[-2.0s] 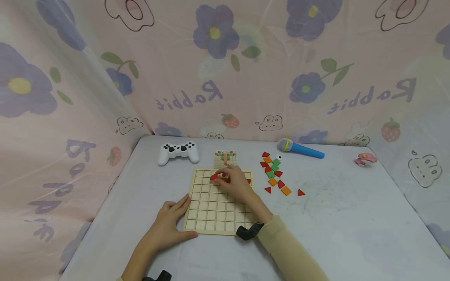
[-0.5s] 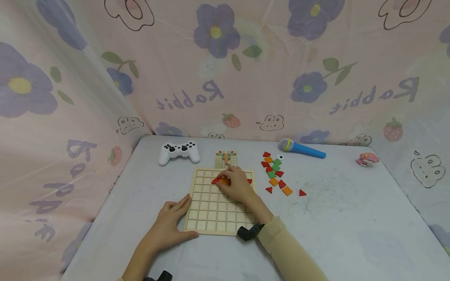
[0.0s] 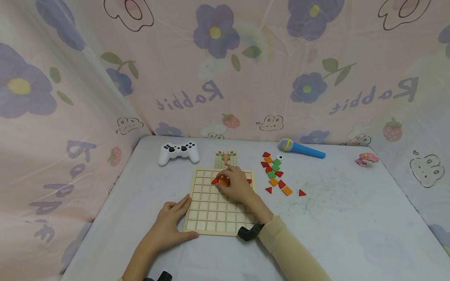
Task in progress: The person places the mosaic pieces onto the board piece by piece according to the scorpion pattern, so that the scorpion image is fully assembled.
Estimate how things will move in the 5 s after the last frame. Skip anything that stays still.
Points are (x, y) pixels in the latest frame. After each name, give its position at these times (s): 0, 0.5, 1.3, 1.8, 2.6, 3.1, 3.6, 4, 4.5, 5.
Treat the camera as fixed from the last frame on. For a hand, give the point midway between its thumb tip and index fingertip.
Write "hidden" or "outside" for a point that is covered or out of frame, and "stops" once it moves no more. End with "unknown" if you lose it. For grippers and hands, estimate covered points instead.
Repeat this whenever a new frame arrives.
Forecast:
right hand: (217, 182) (219, 180) (233, 176) (264, 165) (285, 156) stops

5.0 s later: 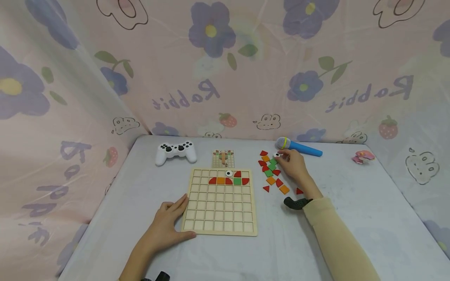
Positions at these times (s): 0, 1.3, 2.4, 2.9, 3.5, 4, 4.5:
white eye mosaic piece: (277, 155) (238, 163) (215, 172) stops
right hand: (279, 155) (238, 165) (216, 173) stops

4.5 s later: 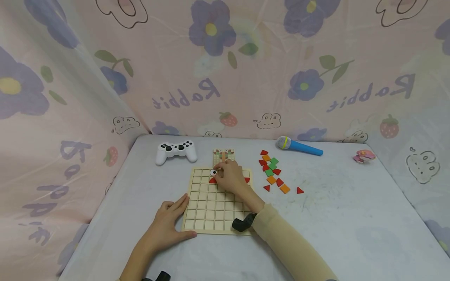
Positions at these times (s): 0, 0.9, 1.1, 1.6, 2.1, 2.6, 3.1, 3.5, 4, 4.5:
right hand: (216, 173) (216, 172) (220, 170) (237, 166) (250, 167) (260, 166) (273, 164) (286, 165) (302, 173) (288, 171)

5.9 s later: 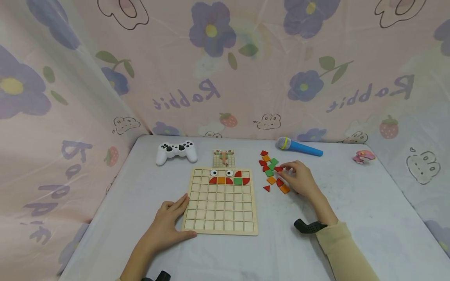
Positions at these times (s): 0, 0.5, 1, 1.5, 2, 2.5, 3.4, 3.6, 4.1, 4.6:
red quarter-circle mosaic piece: (278, 169) (268, 168) (251, 167) (234, 168) (217, 170) (209, 171) (206, 172) stops
right hand: (282, 171) (272, 171) (254, 170) (236, 171) (219, 173) (210, 174) (207, 174) stops

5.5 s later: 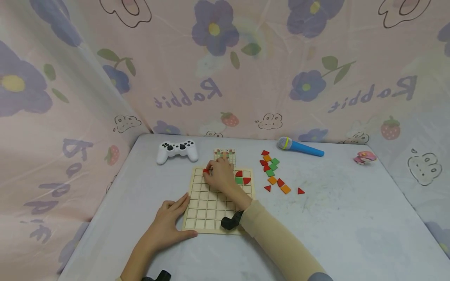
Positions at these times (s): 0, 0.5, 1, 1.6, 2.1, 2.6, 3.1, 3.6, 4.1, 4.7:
right hand: (207, 172) (209, 172) (207, 173) (216, 170) (239, 166) (272, 161) (279, 168) stops

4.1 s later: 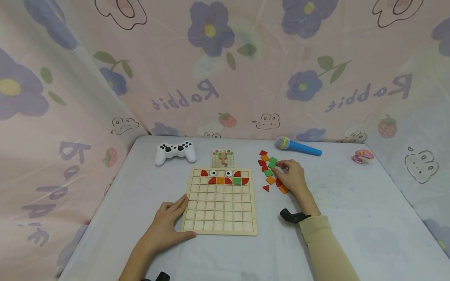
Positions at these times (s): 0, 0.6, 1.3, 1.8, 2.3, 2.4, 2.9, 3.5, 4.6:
green square mosaic piece: (271, 165) (273, 162) (269, 153) (251, 160) (224, 170) (219, 171) (206, 175) (204, 179) (203, 180)
right hand: (278, 167) (278, 165) (275, 156) (255, 162) (228, 172) (223, 173) (209, 177) (207, 180) (206, 181)

